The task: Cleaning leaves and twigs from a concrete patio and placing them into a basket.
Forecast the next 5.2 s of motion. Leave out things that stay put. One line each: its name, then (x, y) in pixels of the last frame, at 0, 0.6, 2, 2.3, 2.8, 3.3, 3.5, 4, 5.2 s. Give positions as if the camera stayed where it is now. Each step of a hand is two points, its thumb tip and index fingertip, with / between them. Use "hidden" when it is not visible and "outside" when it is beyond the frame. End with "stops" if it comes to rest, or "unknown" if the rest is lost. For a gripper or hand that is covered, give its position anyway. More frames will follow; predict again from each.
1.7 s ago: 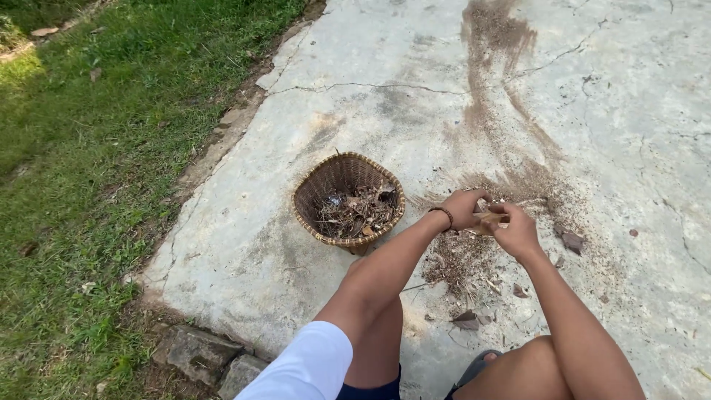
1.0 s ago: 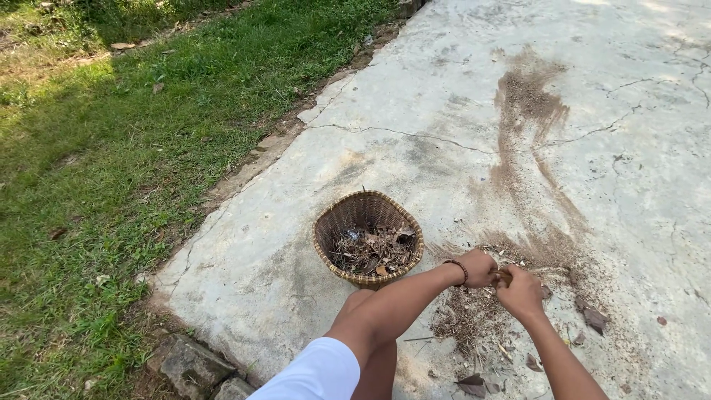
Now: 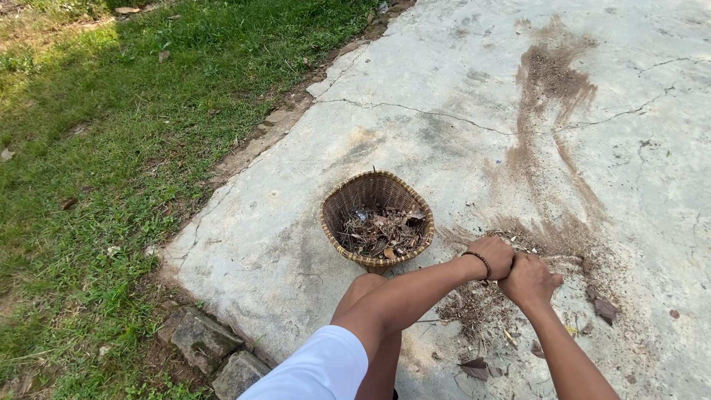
tan dry leaf: hidden hidden (515, 264) (516, 264) (536, 254) (531, 245) (539, 239) (520, 244) (496, 237)
left hand: (506, 259)/(499, 266) (515, 259)/(497, 265) (520, 253)/(516, 249) (522, 248)/(514, 252) (519, 210)/(514, 219) (540, 229)/(538, 240) (537, 235)/(542, 228) (517, 246)/(521, 214) (511, 223)/(502, 232)
right hand: (507, 275)/(516, 270) (506, 271)/(510, 280) (516, 260)/(518, 256) (514, 259)/(519, 258) (523, 252)/(526, 252) (537, 240)/(545, 239) (539, 238)/(547, 239) (518, 244)/(531, 232) (507, 231)/(507, 234)

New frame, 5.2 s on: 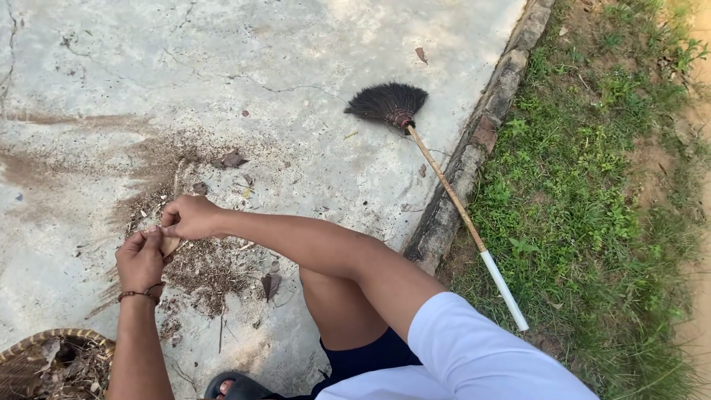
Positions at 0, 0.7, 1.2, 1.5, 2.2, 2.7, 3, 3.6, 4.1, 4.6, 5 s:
tan dry leaf: (169, 244) (160, 241) (154, 251) (144, 237) (151, 217) (146, 228) (157, 231) (157, 238) (156, 243) (159, 240) (150, 259)
left hand: (154, 225)/(164, 236) (150, 224)/(158, 230) (139, 228)/(154, 226) (121, 224)/(143, 223) (145, 228)/(152, 224) (141, 228)/(145, 230) (153, 232)/(158, 237) (156, 235)/(155, 239) (157, 239)/(159, 246) (151, 237)/(155, 241) (147, 257)/(147, 265)
right hand: (162, 234)/(167, 233) (164, 231)/(165, 230) (146, 240)/(146, 232) (150, 228)/(151, 226) (157, 209)/(160, 210) (149, 230)/(152, 229) (161, 236)/(164, 232) (167, 236)/(166, 233) (166, 244)/(164, 232) (160, 242)/(163, 240) (167, 259)/(168, 265)

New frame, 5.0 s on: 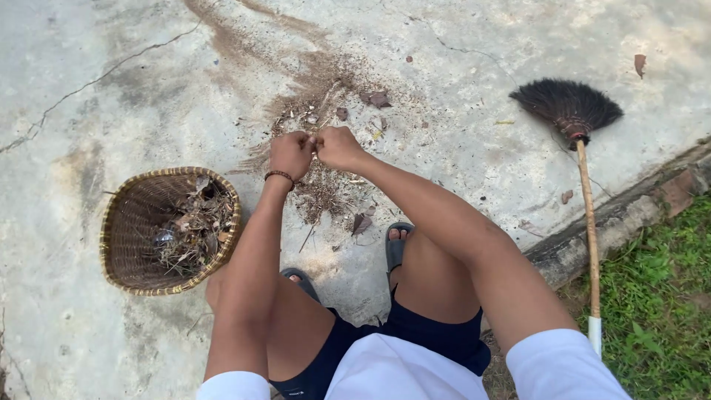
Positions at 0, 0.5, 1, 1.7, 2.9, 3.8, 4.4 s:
tan dry leaf: (313, 141) (329, 144) (330, 135) (333, 136) hidden hidden hidden
left hand: (312, 138)/(309, 144) (329, 143)/(328, 158) (332, 131)/(332, 139) (333, 124)/(334, 141) (255, 173)/(256, 169) (216, 224)/(203, 220) (245, 210)/(237, 202)
right hand: (324, 148)/(322, 153) (338, 149)/(339, 151) (336, 143)/(341, 144) (333, 136)/(346, 140) (348, 179)/(350, 175) (246, 251)/(236, 225) (345, 237)/(373, 229)

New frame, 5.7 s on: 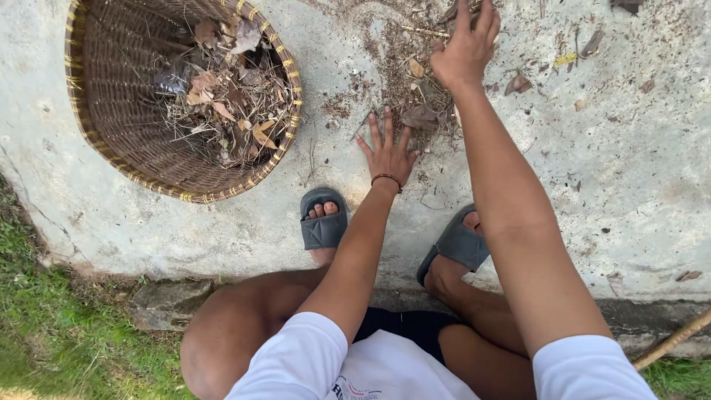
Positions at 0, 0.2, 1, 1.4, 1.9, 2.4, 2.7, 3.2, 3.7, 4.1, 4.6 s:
narrow dark brown leaf: (451, 13) (448, 33) hidden hidden (414, 124) (235, 112) (228, 97) (241, 78) (243, 77) (232, 79) (289, 57)
bunch of dry leaves and twigs: (420, 89) (414, 80) (408, 96) (392, 93) (400, 131) (162, 164) (161, 157) (155, 141) (129, 161) (148, 121) (130, 151)
broad gray-brown leaf: (420, 117) (420, 117) (414, 100) hidden hidden hidden hidden hidden (243, 60) hidden hidden
left hand: (415, 153)/(405, 126) (409, 135)/(384, 94) (381, 99)/(405, 42) (395, 96)/(405, 80) (415, 97)/(423, 88) (300, 24)/(306, 13) (298, 29)/(298, 12) (298, 27)/outside (277, 44)/(271, 20) (277, 9)/(267, 8) outside
right hand: (442, 46)/(465, 1) (454, 50)/(468, 25) (439, 130)/(474, 83) (408, 102)/(419, 84) (425, 109)/(440, 91) (304, 53)/(315, 21) (300, 35)/(287, 10) (302, 19)/outside (304, 14)/(310, 3) (314, 22)/outside (341, 2)/outside

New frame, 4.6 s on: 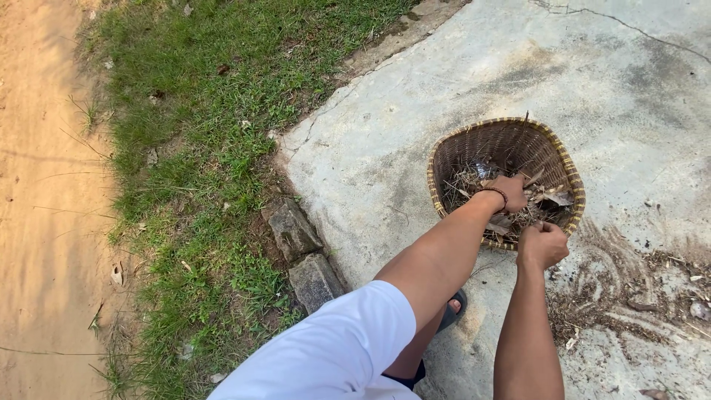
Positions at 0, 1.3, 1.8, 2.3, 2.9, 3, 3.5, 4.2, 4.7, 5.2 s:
narrow dark brown leaf: (540, 227) (643, 335) (644, 309) (667, 286) (633, 246) (653, 274) (668, 304) (664, 302) (665, 309) (668, 313)
left hand: (524, 198)/(518, 186) (644, 329)/(635, 322) (641, 299)/(630, 297) (664, 276)/(653, 278) (634, 246)/(631, 250) (637, 262)/(635, 267) (645, 291)/(656, 299) (659, 306)/(666, 301) (655, 307)/(667, 307) (660, 308)/(659, 312)
right hand: (532, 226)/(539, 221) (656, 343)/(648, 340) (643, 311)/(639, 312) (695, 301)/(695, 303) (647, 305)/(646, 297) (662, 305)/(660, 295) (662, 309)/(681, 315) (651, 313)/(665, 317) (652, 316)/(669, 323) (658, 318)/(662, 330)

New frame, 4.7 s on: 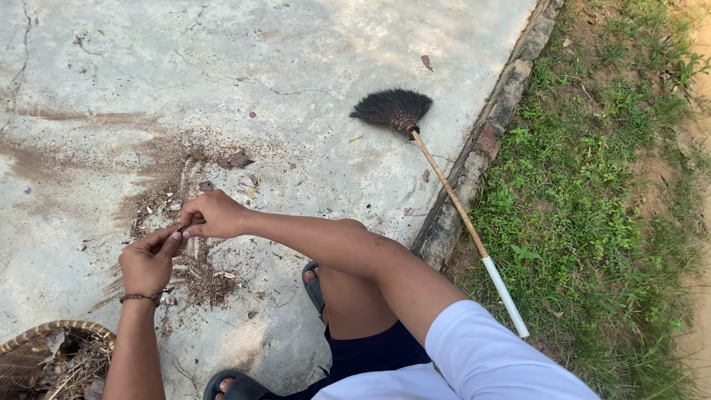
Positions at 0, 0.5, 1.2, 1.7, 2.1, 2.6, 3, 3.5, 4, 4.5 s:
narrow dark brown leaf: (178, 231) (181, 228) (181, 229) (192, 246) (173, 260) (152, 289) (141, 290) hidden hidden hidden
left hand: (178, 237)/(177, 228) (179, 232)/(185, 231) (188, 236)/(193, 232) (192, 252)/(191, 256) (175, 261)/(175, 261) (147, 286)/(163, 289) (137, 286)/(149, 287) outside (155, 295)/(154, 293) (224, 362)/(206, 355)
right hand: (186, 239)/(190, 227) (187, 234)/(197, 230) (183, 225)/(201, 233) (197, 253)/(209, 248) (197, 255)/(205, 249) (164, 292)/(165, 278) (156, 279)/(149, 282) (174, 275)/(166, 271) (193, 241)/(203, 235) (221, 254)/(225, 250)

